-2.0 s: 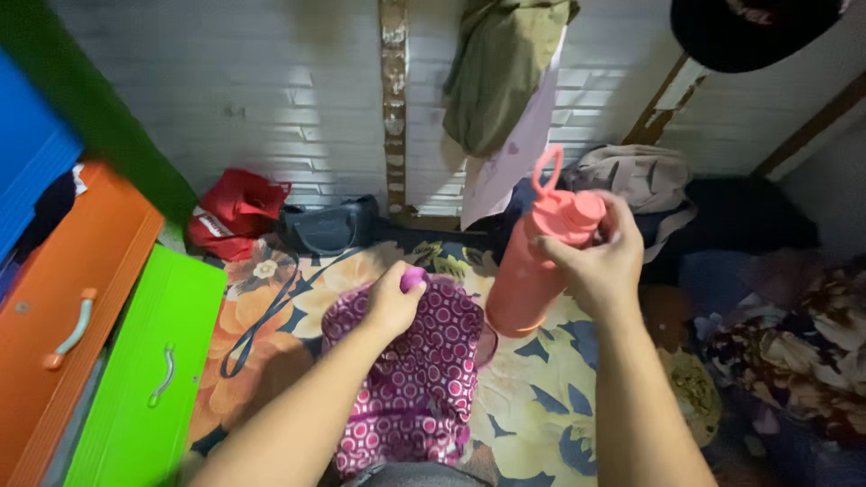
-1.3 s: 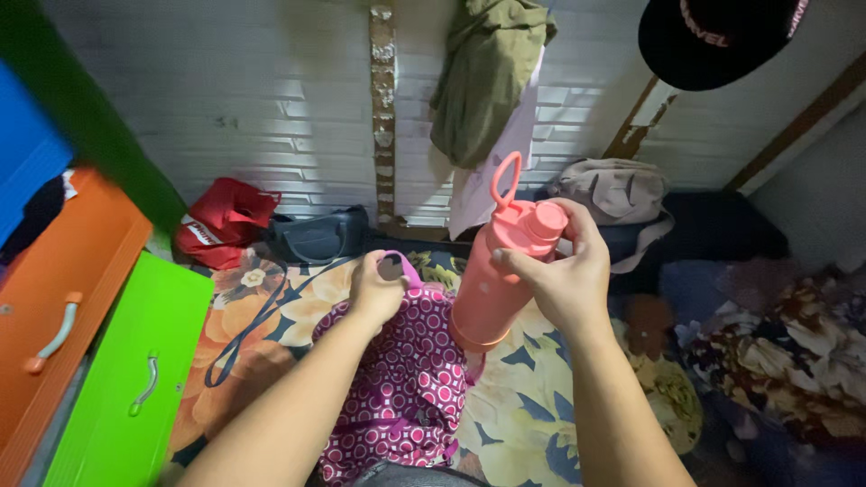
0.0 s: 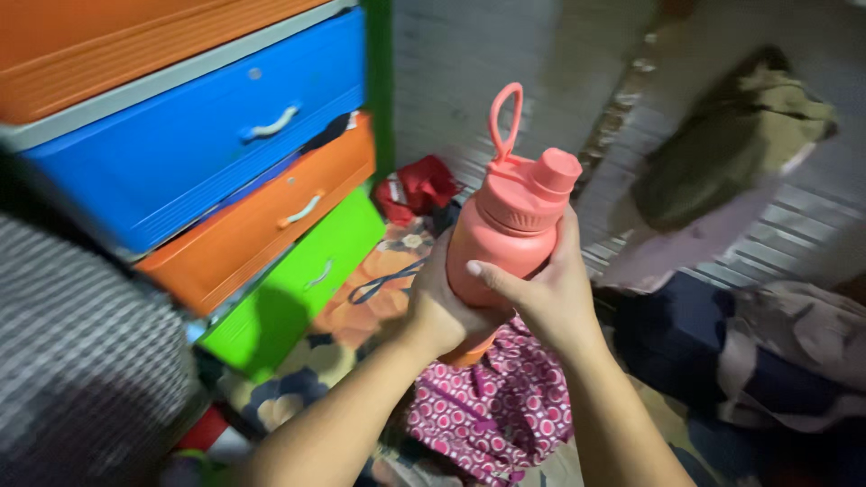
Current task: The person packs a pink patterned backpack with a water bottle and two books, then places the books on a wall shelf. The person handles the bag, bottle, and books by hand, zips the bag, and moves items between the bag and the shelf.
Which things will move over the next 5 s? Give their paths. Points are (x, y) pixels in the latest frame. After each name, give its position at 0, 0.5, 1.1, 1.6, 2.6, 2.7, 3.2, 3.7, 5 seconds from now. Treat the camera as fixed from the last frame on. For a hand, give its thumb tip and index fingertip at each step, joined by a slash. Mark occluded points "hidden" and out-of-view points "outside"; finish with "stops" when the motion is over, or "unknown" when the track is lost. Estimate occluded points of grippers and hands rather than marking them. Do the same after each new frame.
coral pink water bottle: (501, 260) (371, 275) (307, 293) (358, 298) (410, 215) (410, 211) (400, 208) (438, 221) (436, 196)
left hand: (519, 310)/(477, 225) (396, 310)/(341, 229) (332, 322)/(273, 251) (377, 326)/(323, 246) (416, 228)/(389, 166) (418, 230)/(390, 170) (398, 227)/(387, 177) (428, 236)/(419, 187) (436, 212)/(424, 188)
right hand: (473, 270)/(527, 189) (332, 297)/(371, 217) (258, 318)/(297, 232) (316, 319)/(359, 241) (382, 221)/(421, 176) (383, 214)/(420, 174) (374, 207)/(402, 178) (412, 217)/(443, 203) (425, 192)/(448, 182)

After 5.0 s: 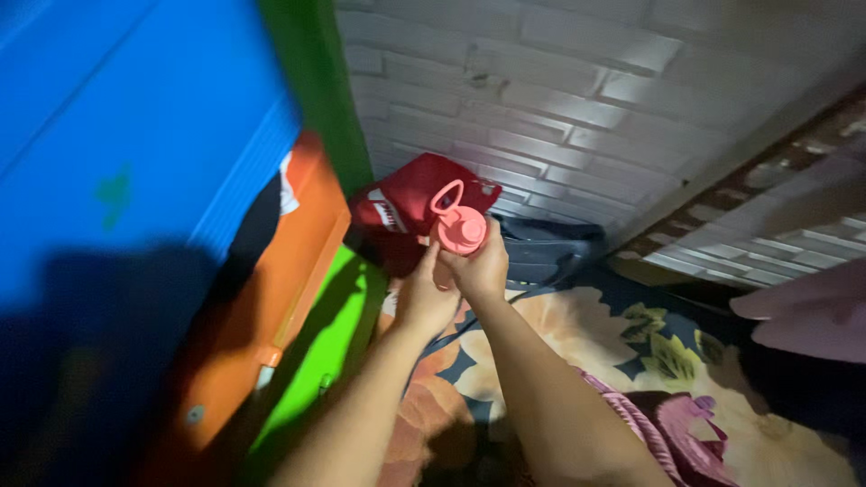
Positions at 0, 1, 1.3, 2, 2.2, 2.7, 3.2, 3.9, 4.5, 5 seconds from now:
pink patterned backpack: (663, 440) (663, 440) (663, 440) outside outside outside outside (588, 443) (578, 455) (583, 455)
left hand: (467, 280)/(434, 234) (455, 341)/(439, 292) (498, 406)/(489, 341) outside outside outside outside (577, 431)/(561, 413) outside/(605, 474) outside/(620, 469)
right hand: (440, 249)/(475, 221) (461, 302)/(522, 248) (505, 387)/(594, 338) outside outside outside outside outside outside outside

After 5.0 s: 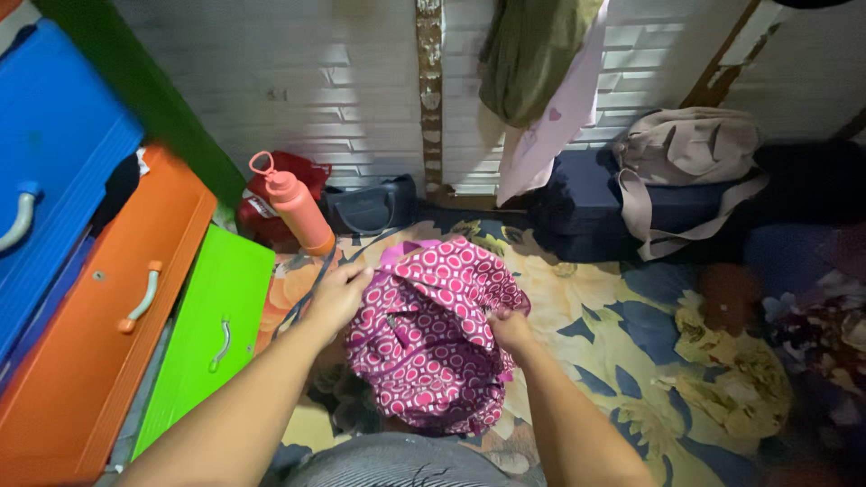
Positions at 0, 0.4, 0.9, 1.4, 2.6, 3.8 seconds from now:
pink patterned backpack: (433, 334) (432, 320) (421, 341) (420, 342) (453, 353) (462, 360)
left hand: (369, 273)/(369, 273) (383, 240)/(377, 243) (491, 314)/(492, 292) (479, 301)/(476, 290) (411, 271)/(405, 288) (405, 303)/(409, 308)
right hand: (486, 316)/(489, 322) (535, 285)/(528, 303) (502, 294)/(507, 312) (486, 326)/(484, 286) (431, 310)/(434, 284) (493, 313)/(498, 312)

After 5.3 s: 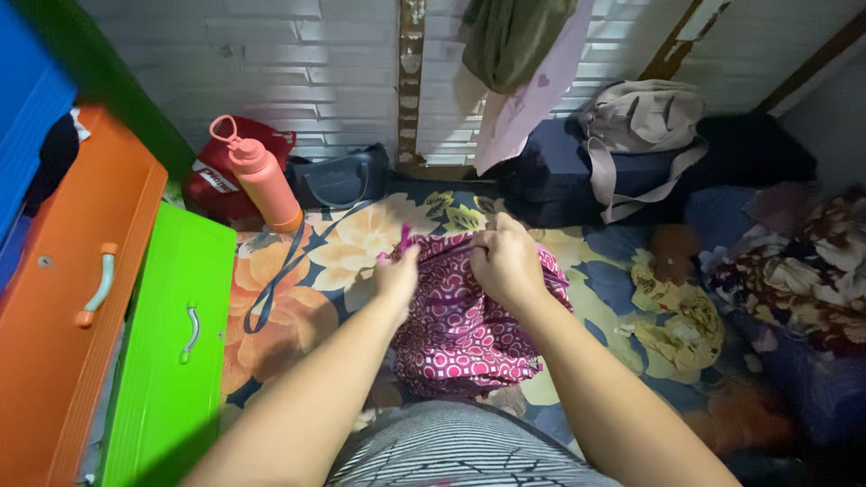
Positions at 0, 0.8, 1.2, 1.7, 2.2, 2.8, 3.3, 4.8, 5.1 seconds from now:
pink patterned backpack: (467, 314) (467, 322) (465, 308) (463, 306) (457, 318) (461, 320) (456, 319) (458, 287) (455, 286)
left hand: (417, 244)/(406, 261) (410, 275)/(411, 271) (405, 282)/(415, 284) (415, 357)/(418, 339) (436, 400)/(432, 356) (448, 319)/(438, 285) (408, 285)/(402, 266) (436, 289)/(461, 236) (427, 292)/(444, 235)
right hand: (478, 249)/(475, 247) (488, 260)/(479, 256) (530, 258)/(528, 220) (467, 250)/(492, 196) (449, 250)/(459, 214) (458, 283)/(466, 233) (478, 382)/(484, 380) (478, 234)/(504, 210) (465, 260)/(491, 229)

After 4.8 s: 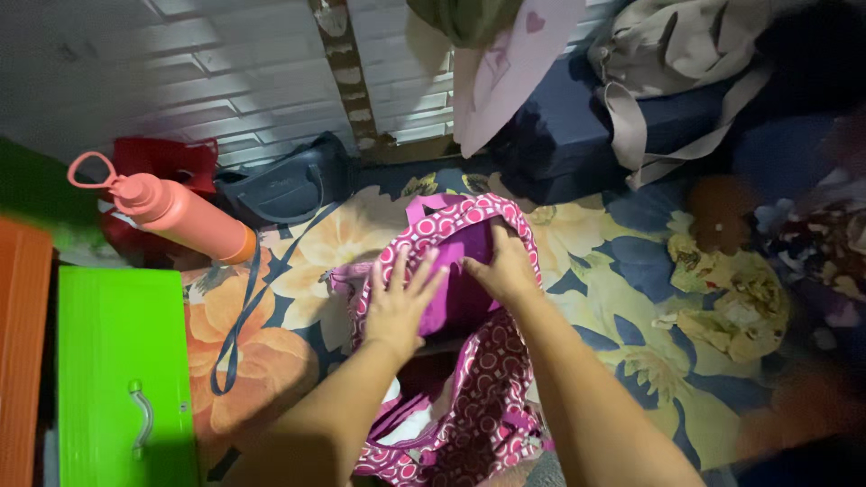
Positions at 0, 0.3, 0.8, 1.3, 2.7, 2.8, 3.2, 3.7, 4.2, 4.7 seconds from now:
pink patterned backpack: (447, 338) (443, 335) (442, 336) (448, 314) (444, 329) (446, 330) (447, 331) (449, 335) (446, 340) (456, 350)
red and orange book: (432, 365) (432, 365) (432, 365) hidden (445, 356) (444, 356) (440, 349) (477, 328) (473, 336) (474, 350)
left hand: (418, 344)/(440, 269) (407, 346)/(419, 265) (400, 277)/(404, 254) (395, 220)/(397, 216) (403, 271)/(425, 241) (403, 273)/(424, 243) (401, 288)/(420, 254) (417, 320)/(420, 296) (427, 332)/(426, 308) (440, 404)/(460, 346)
right hand: (462, 263)/(493, 221) (450, 301)/(478, 252) (478, 332)/(464, 283) (510, 339)/(495, 314) (471, 316)/(474, 322) (472, 314)/(471, 319) (455, 339)/(457, 346) (476, 329)/(478, 327) (470, 343)/(468, 343) (471, 362)/(471, 372)

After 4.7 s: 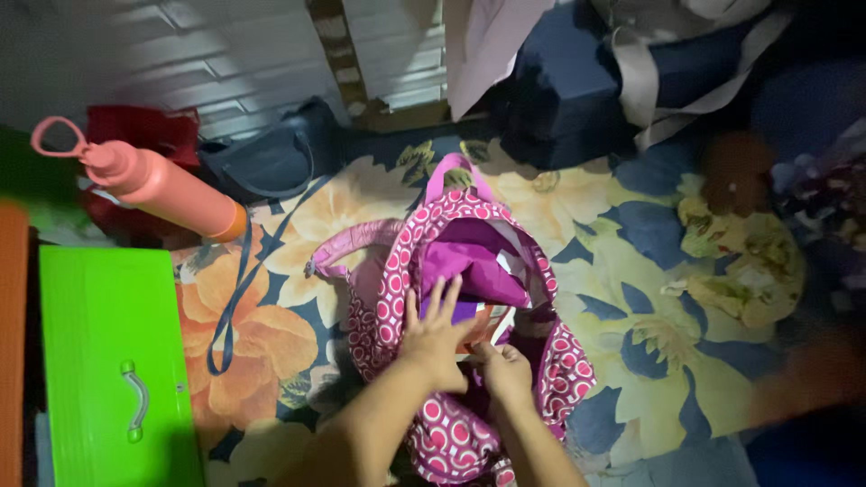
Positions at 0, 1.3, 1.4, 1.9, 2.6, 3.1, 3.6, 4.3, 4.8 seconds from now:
pink patterned backpack: (467, 331) (530, 397) (530, 397) (530, 397) (530, 397) (530, 397) hidden hidden hidden
red and orange book: (484, 331) (573, 233) (606, 210) (598, 195) (702, 196) (814, 47) outside hidden hidden
left hand: (453, 387)/(471, 327) (546, 296)/(592, 269) (582, 255)/(549, 161) (539, 251)/(547, 237) (601, 312)/(589, 201) (720, 160)/(690, 76) (698, 110)/(690, 24) unknown
right hand: (481, 343)/(483, 354) (678, 258)/(619, 227) (693, 253)/(626, 204) (728, 266)/(649, 162) outside/(826, 153) outside (813, 72)/(783, 15) unknown

